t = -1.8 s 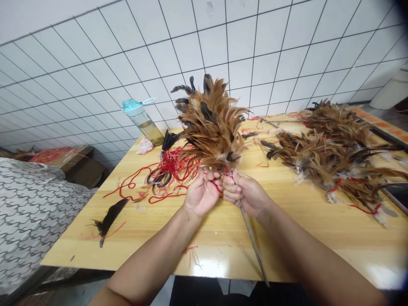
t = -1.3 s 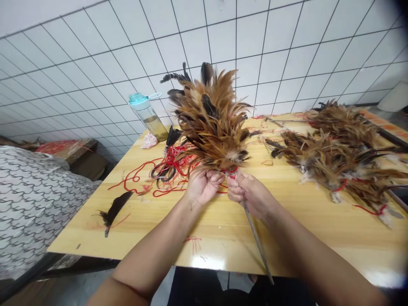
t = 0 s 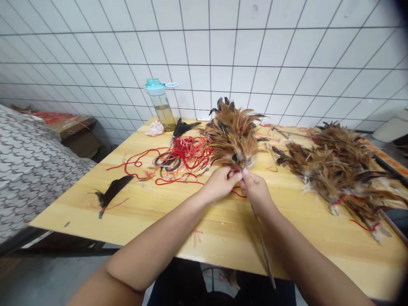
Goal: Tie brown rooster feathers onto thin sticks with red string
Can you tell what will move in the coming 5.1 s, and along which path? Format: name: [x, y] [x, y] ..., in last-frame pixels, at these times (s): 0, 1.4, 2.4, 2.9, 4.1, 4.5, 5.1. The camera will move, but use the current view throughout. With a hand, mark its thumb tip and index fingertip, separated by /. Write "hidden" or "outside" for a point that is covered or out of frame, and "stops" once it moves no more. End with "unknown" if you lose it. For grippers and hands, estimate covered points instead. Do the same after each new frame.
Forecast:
feather duster on a thin stick: [235, 146] [220, 134] [221, 140] [244, 158] [258, 160] [269, 178] [246, 152]
long red string: [188, 181] [181, 182] [186, 184] [185, 187] [200, 188] [201, 189] [194, 187]
left hand: [244, 176]/[235, 181] [238, 168]/[236, 170] [238, 173]/[239, 173] [235, 199]/[235, 201] [246, 203]/[245, 202] [251, 221]/[251, 218] [257, 190]/[251, 191]
right hand: [241, 167]/[244, 185] [244, 191]/[235, 188] [241, 179]/[240, 180] [250, 176]/[249, 174] [260, 190]/[279, 151] [315, 150]/[306, 147] [282, 164]/[277, 167]

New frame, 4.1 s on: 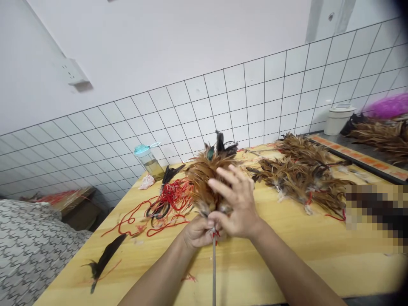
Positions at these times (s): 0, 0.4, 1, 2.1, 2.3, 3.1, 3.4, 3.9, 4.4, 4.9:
feather duster on a thin stick: [212, 187] [232, 197] [210, 182] [197, 179] [197, 179] [191, 181] [191, 181] [189, 180] [191, 181] [201, 169]
left hand: [214, 225]/[217, 226] [222, 241]/[228, 240] [223, 211]/[224, 213] [217, 204]/[220, 205] [216, 205]/[220, 205] [215, 205]/[217, 205] [216, 206]/[216, 205] [215, 207]/[216, 209] [214, 206]/[216, 206] [208, 198]/[207, 200]
right hand: [213, 211]/[212, 179] [258, 165]/[256, 163] [238, 183]/[238, 186] [209, 204]/[215, 212] [211, 206]/[216, 211] [210, 207]/[215, 214] [212, 206]/[216, 214] [212, 205]/[211, 223] [212, 204]/[217, 215] [219, 195]/[217, 205]

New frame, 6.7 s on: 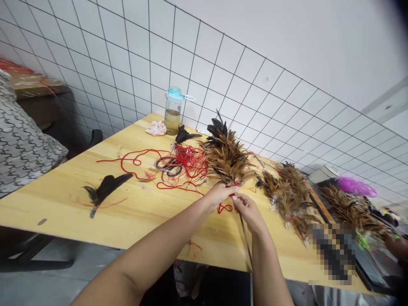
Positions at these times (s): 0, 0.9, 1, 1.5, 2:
feather duster on a thin stick: [228, 160] [230, 163] [236, 161] [264, 157] [278, 161]
left hand: [241, 189]/[241, 189] [239, 185]/[237, 185] [238, 184]/[235, 184] [234, 184]/[233, 187] [234, 181]/[233, 176]
right hand: [231, 196]/[230, 200] [237, 187]/[236, 191] [241, 186]/[238, 190] [260, 184]/[255, 182] [269, 187]/[262, 185]

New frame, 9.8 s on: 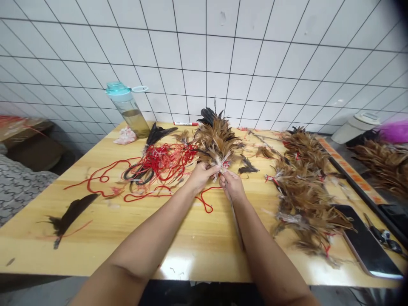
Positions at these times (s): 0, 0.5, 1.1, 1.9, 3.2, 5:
small strip of brown feathers: [215, 162] [216, 162] [217, 162] [218, 164] [225, 164] [261, 169]

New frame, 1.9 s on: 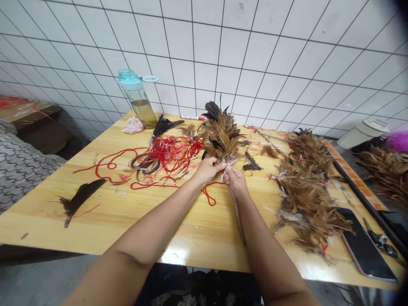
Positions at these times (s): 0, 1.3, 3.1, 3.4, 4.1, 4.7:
feather duster on a thin stick: [222, 141] [230, 141] hidden hidden hidden [225, 140]
small strip of brown feathers: [224, 159] [232, 159] [268, 167] [280, 183] [257, 160] [229, 159]
left hand: [228, 165]/[220, 168] [232, 175]/[231, 171] [272, 179]/[263, 176] [291, 192]/[276, 188] [259, 159]/[250, 162] [230, 163]/[225, 164]

